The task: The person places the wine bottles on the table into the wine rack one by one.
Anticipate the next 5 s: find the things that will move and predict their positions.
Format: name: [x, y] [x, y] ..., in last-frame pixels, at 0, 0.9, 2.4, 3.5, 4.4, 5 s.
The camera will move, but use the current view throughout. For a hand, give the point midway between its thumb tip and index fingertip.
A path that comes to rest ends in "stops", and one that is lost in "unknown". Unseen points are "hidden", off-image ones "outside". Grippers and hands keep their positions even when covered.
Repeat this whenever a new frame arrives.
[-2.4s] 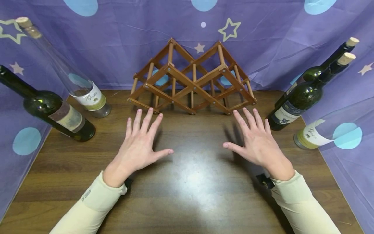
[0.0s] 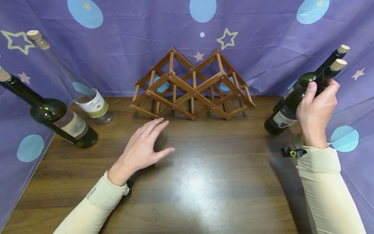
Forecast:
dark green wine bottle with blue and white label: [294, 106] [292, 109] [246, 117] [216, 127] [212, 128] [206, 125]
left hand: [167, 135] [167, 135] [183, 133] [193, 135] [189, 134] [184, 131]
right hand: [315, 79] [317, 79] [269, 99] [238, 114] [234, 117] [226, 124]

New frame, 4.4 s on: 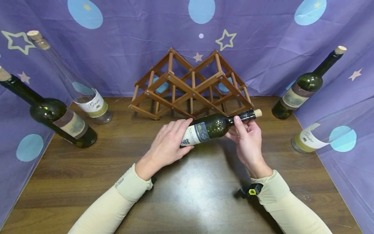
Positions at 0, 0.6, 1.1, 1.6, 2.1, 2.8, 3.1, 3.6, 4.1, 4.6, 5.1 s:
dark green wine bottle with blue and white label: [210, 128] [205, 125] [202, 124] [203, 131] [204, 137] [206, 141] [209, 139] [214, 137] [220, 135] [228, 133] [240, 133]
left hand: [188, 133] [183, 131] [179, 130] [180, 134] [180, 139] [183, 141] [183, 140] [181, 135] [170, 124] [150, 108] [139, 102]
right hand: [233, 117] [224, 124] [224, 131] [222, 128] [217, 136] [219, 141] [222, 140] [228, 140] [238, 140] [246, 139] [259, 142]

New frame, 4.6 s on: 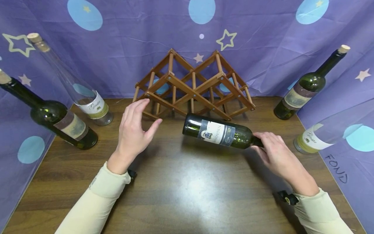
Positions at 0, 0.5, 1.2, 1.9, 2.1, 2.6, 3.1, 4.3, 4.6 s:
dark green wine bottle with blue and white label: [229, 135] [241, 134] [257, 134] [259, 133] [257, 132] [249, 132] [243, 128] [236, 116] [235, 113]
left hand: [150, 109] [139, 103] [136, 100] stops
right hand: [247, 141] [260, 143] [275, 148] [275, 149] [273, 150] [260, 155] [250, 157] [241, 140] [239, 136]

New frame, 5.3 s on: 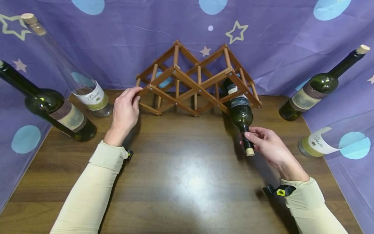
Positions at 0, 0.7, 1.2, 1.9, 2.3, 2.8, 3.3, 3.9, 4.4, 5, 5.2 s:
dark green wine bottle with blue and white label: [240, 109] [240, 105] [257, 108] stops
clear wine bottle with white and yellow label: [344, 133] [344, 133] [344, 133] [344, 133] [344, 133] [344, 133] [349, 134] [346, 132] [342, 124] [335, 115] [328, 112]
right hand: [241, 132] [239, 123] [257, 117] [308, 102] [348, 97] outside outside [373, 107] outside outside outside

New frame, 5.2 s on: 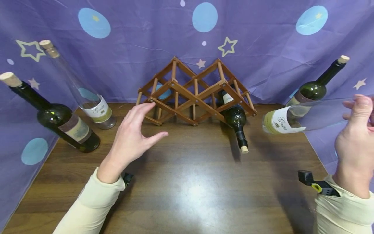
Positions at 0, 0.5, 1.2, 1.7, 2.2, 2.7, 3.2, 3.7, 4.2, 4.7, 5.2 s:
clear wine bottle with white and yellow label: [312, 116] [293, 111] [260, 115] [231, 120] [217, 125] [212, 127] [208, 125] [199, 121] [196, 129] [198, 137] [199, 143]
left hand: [157, 120] [167, 120] [181, 124] [191, 130] [195, 133] [192, 134] [186, 131] [176, 127] [173, 131] [173, 135] [173, 138]
right hand: [356, 96] [349, 93] [296, 98] [260, 106] [244, 111] [239, 113] [233, 117] [232, 129] [231, 132] [225, 136] [221, 147]

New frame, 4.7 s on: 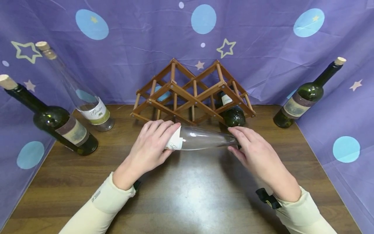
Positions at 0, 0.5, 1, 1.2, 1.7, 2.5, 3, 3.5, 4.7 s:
clear wine bottle with white and yellow label: [198, 138] [198, 145] [199, 145] [200, 144] [207, 143] [223, 140] [232, 138] [239, 135] [241, 130]
left hand: [172, 136] [172, 139] [172, 140] [172, 140] [165, 132] [151, 117] [146, 109] [144, 105] [141, 103]
right hand: [225, 138] [220, 148] [220, 150] [222, 149] [231, 150] [245, 155] [254, 155] [260, 157] [257, 155]

